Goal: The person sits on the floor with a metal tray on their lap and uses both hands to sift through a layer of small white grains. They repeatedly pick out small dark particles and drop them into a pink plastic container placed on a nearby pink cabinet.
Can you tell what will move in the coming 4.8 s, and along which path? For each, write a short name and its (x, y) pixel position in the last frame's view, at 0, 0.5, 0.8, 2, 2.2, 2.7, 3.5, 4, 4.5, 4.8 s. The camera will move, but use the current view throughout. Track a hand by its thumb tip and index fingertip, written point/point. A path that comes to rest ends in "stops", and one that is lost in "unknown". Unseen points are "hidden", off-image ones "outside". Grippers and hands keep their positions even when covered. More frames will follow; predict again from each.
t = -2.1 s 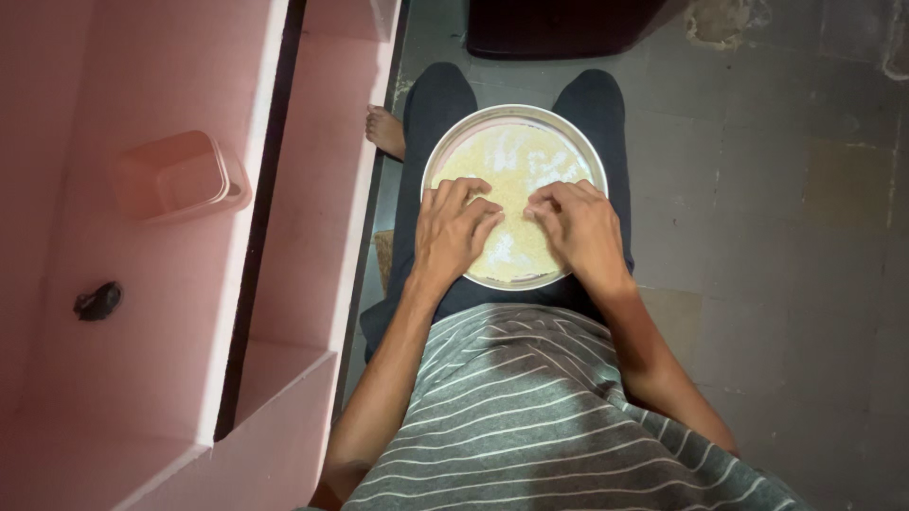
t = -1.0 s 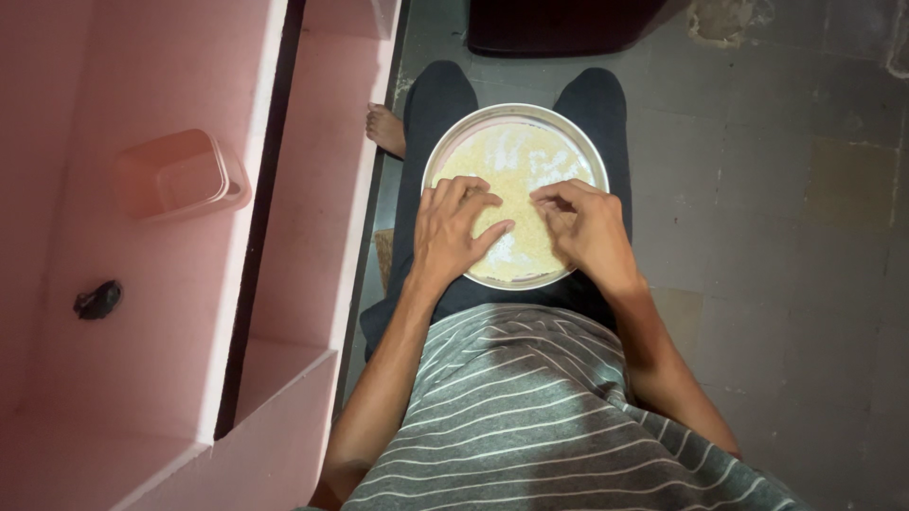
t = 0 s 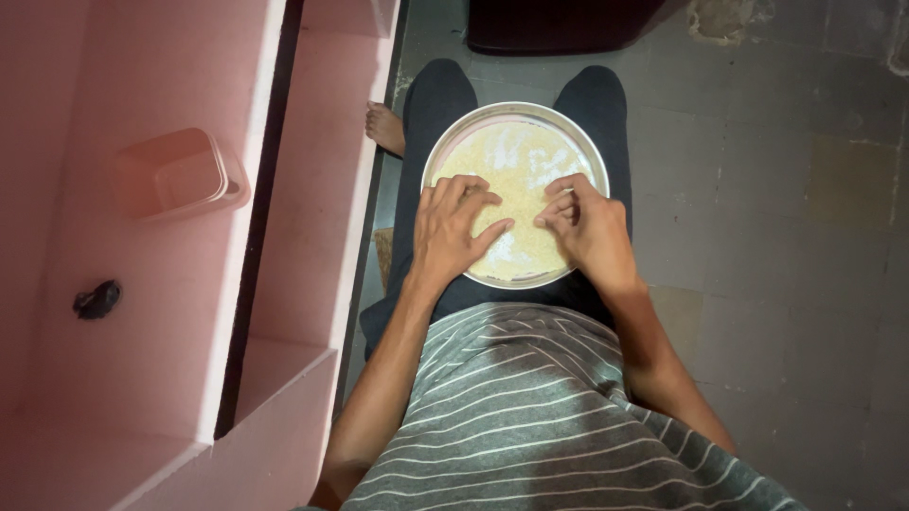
small dark particle: hidden hidden hidden (524, 206) (494, 187) (284, 157) (175, 144) hidden hidden hidden
left hand: (510, 226)/(496, 202) (510, 225)/(496, 201) (510, 225)/(496, 201) (510, 225)/(497, 198) (506, 228)/(493, 195) (511, 226)/(496, 195) (501, 226)/(485, 193) (503, 226)/(487, 193) (503, 224)/(487, 188) (512, 246)/(493, 187)
right hand: (540, 216)/(549, 194) (547, 215)/(549, 195) (551, 213)/(550, 203) (526, 207)/(536, 199) (502, 183)/(506, 177) (285, 156)/(305, 149) (181, 178)/(192, 167) (175, 186)/(193, 172) (349, 200)/(354, 188) (499, 205)/(503, 176)

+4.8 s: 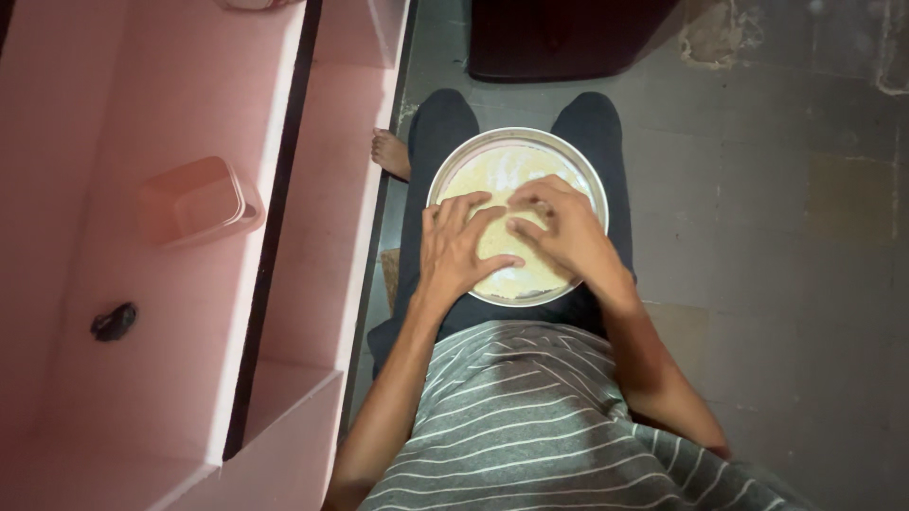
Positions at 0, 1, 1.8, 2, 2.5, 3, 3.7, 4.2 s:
left hand: (519, 268)/(499, 212) (507, 251)/(500, 225) (505, 247)/(500, 227) (503, 247)/(498, 230) (506, 288)/(495, 214) (500, 261)/(494, 221) (498, 272)/(507, 227) (484, 271)/(491, 233)
right hand: (506, 230)/(509, 202) (527, 234)/(522, 221) (528, 240)/(532, 225) (528, 250)/(539, 224) (539, 298)/(529, 219) (526, 259)/(517, 229) (528, 255)/(527, 230) (535, 282)/(535, 216)

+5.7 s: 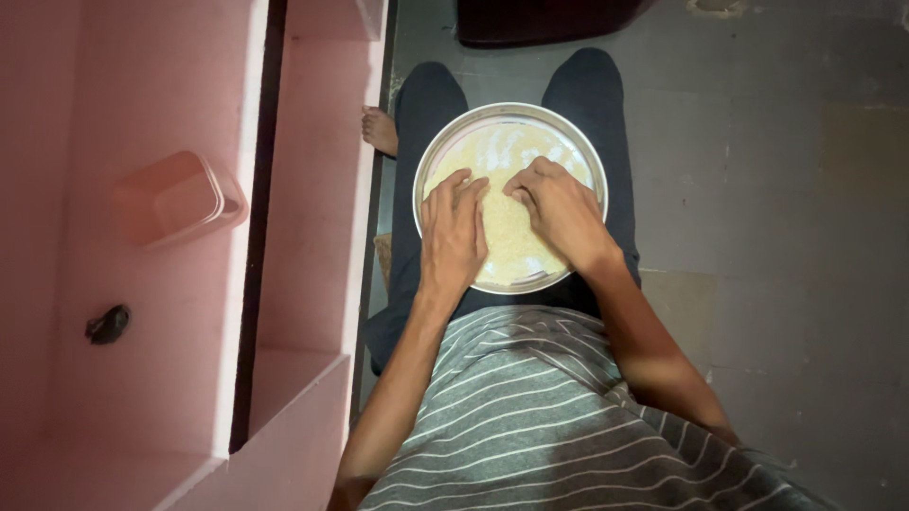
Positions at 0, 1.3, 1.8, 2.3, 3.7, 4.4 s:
small dark particle: hidden (528, 210) (516, 202) (387, 168) hidden hidden
right hand: (516, 194)/(511, 189) (527, 213)/(533, 209) (518, 199)/(526, 197) (385, 174)/(396, 164) (227, 229)/(228, 207) (452, 216)/(455, 199)

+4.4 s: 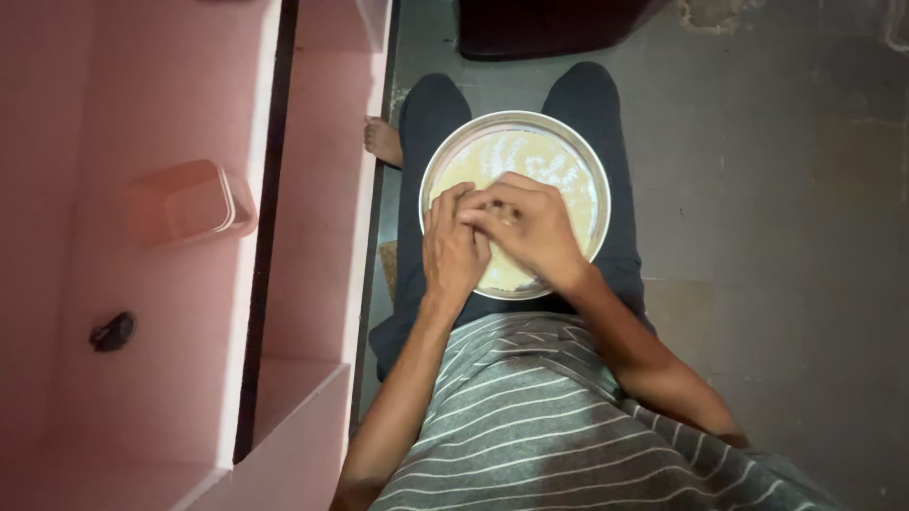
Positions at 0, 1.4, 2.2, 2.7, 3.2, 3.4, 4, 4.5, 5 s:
right hand: (464, 224)/(467, 207) (519, 222)/(527, 206) (544, 228)/(548, 216) (552, 225)/(551, 209) (547, 227)/(544, 205) (545, 235)/(552, 201) (545, 228)/(542, 215) (554, 226)/(549, 211) (543, 229)/(541, 217)

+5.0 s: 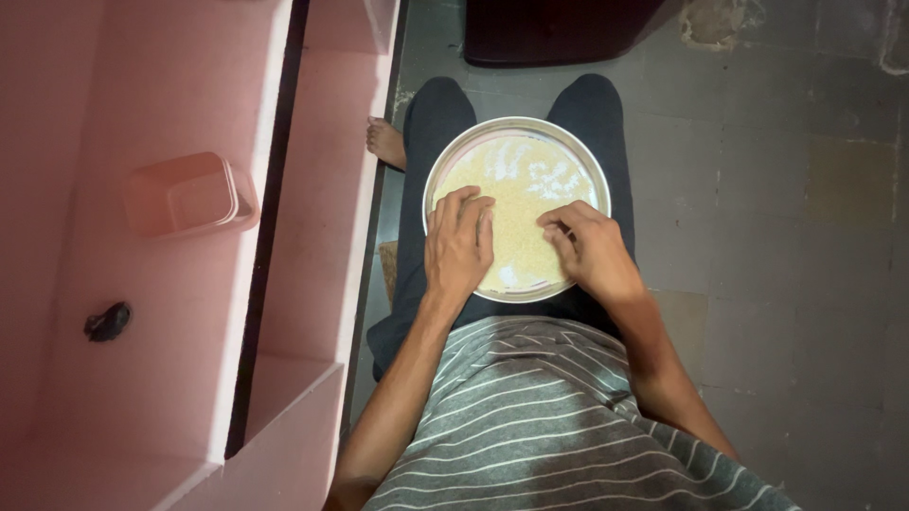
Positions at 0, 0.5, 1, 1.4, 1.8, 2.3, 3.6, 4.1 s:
left hand: (488, 215)/(488, 200) (488, 216)/(489, 201) (495, 215)/(491, 197) (514, 242)/(512, 226) (518, 246)/(505, 200) (507, 237)/(506, 222) (501, 227)/(500, 217) (501, 228)/(500, 218)
right hand: (545, 232)/(543, 220) (544, 243)/(543, 224) (550, 239)/(553, 216) (554, 228)/(560, 222) (542, 269)/(541, 208) (536, 228)/(533, 210) (549, 224)/(550, 211) (554, 214)/(548, 210)

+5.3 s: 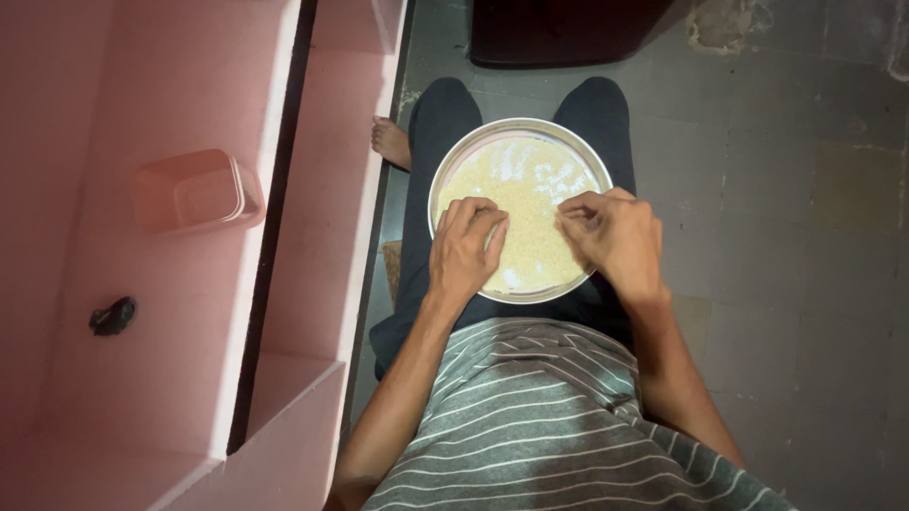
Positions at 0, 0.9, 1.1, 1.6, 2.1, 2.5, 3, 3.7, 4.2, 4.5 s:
small dark particle: (560, 213) (516, 197) (515, 198) (511, 197) (413, 168) (225, 191) hidden hidden hidden hidden
left hand: (505, 226)/(503, 216) (505, 226)/(504, 216) (505, 225)/(504, 216) (507, 225)/(504, 215) (501, 229)/(498, 208) (498, 227)/(492, 219) (493, 231)/(489, 220) (496, 232)/(492, 222) (524, 259)/(507, 219) (508, 239)/(506, 226)
right hand: (557, 222)/(566, 204) (518, 199)/(527, 177) (517, 199)/(525, 178) (512, 196)/(516, 175) (418, 171)/(413, 156) (230, 195)/(224, 175) (210, 208)/(179, 171) (310, 198)/(305, 188) (513, 225)/(517, 186) (526, 254)/(526, 206)

